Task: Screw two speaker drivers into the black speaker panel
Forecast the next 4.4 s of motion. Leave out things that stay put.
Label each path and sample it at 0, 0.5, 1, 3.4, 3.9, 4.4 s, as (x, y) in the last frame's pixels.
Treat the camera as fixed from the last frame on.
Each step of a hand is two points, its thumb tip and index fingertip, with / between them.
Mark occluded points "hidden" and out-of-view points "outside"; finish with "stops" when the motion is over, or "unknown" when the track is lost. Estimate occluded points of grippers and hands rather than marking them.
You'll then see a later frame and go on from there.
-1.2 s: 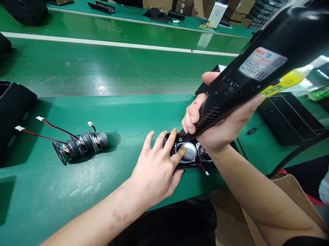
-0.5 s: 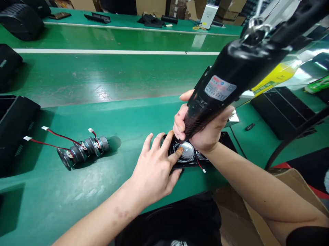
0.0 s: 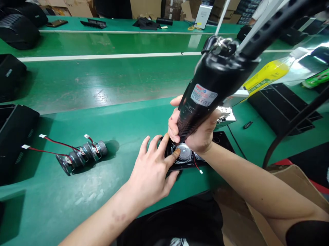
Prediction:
black electric screwdriver: (203, 96) (192, 102) outside hidden hidden outside
left hand: (178, 170)/(180, 150) (178, 170)/(180, 151) (193, 178)/(199, 145) (210, 166)/(210, 152) (211, 167)/(210, 153) (195, 168)/(205, 151)
right hand: (220, 110)/(172, 105) (204, 113)/(165, 112) unknown

